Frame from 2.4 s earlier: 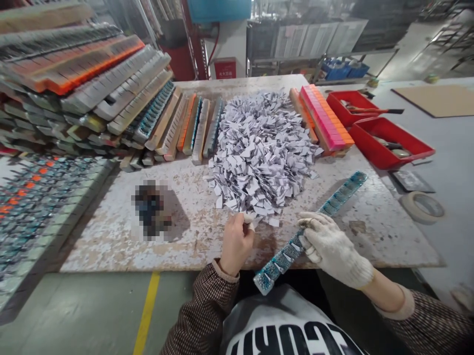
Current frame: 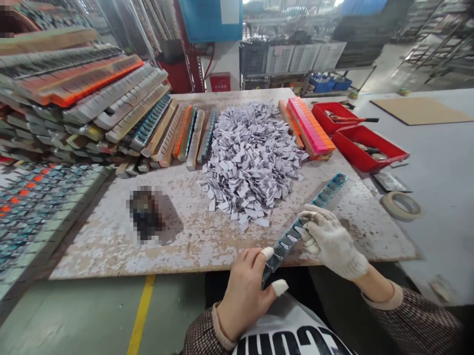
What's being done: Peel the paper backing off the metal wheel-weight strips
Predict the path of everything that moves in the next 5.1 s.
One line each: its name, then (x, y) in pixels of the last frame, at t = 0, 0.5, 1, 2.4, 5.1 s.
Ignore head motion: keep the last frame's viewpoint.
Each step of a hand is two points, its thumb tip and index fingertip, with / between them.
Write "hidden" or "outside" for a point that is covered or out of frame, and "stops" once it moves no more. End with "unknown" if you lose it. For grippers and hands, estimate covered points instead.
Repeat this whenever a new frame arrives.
long teal slotted strip: (301, 227) (299, 230) hidden (299, 238) (295, 233)
small paper-backed piece: (301, 224) (292, 243) (292, 243) hidden hidden
small paper-backed piece: hidden hidden hidden (250, 229) (309, 232)
left hand: (281, 283)/(273, 255) (257, 246)/(249, 236) (250, 237)/(246, 236) (267, 237)/(260, 232) (277, 282)/(271, 258)

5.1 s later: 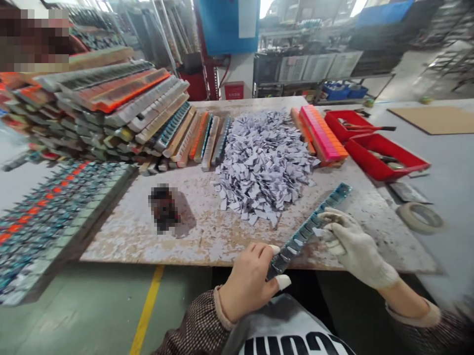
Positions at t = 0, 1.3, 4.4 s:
long teal slotted strip: (305, 234) (299, 240) (294, 247)
left hand: (286, 279)/(280, 256) (288, 279)/(283, 256) (303, 289)/(289, 258)
right hand: (334, 225)/(319, 216) (305, 234)/(301, 234) (328, 228)/(314, 219)

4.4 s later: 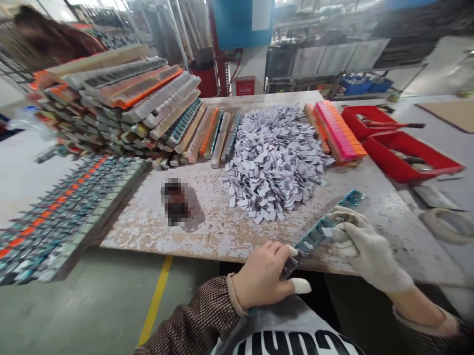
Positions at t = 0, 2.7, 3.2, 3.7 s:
long teal slotted strip: (304, 248) (323, 236) (323, 236) (294, 252)
left hand: (312, 289)/(298, 258) (325, 289)/(306, 283) (308, 269)/(288, 270) (300, 281)/(291, 258)

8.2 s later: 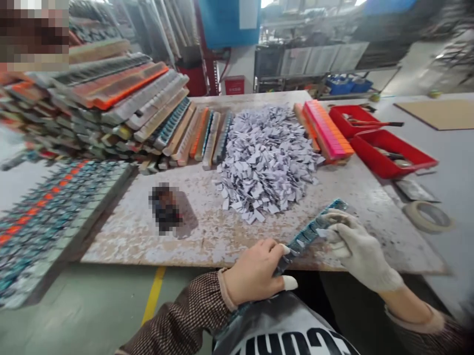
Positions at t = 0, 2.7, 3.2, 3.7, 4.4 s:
long teal slotted strip: (291, 252) (288, 269) (288, 269) (283, 259) (283, 260)
small paper-backed piece: hidden (299, 249) (309, 255) (319, 231) (309, 231)
left hand: (296, 285)/(288, 255) (297, 260)/(272, 265) (294, 259)/(280, 266) (300, 281)/(288, 248) (294, 287)/(286, 256)

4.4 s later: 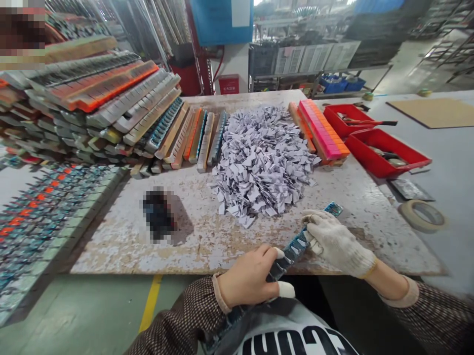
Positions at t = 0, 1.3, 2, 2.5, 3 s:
long teal slotted strip: (280, 266) (277, 278) (277, 278) (277, 278) (279, 262)
small paper-backed piece: hidden (288, 235) (311, 278) (313, 250) (314, 233)
left hand: (292, 295)/(283, 262) (282, 254)/(280, 236) (320, 304)/(294, 300) (302, 282)/(284, 290) (289, 293)/(283, 261)
right hand: (308, 230)/(308, 234) (291, 226)/(283, 219) unknown

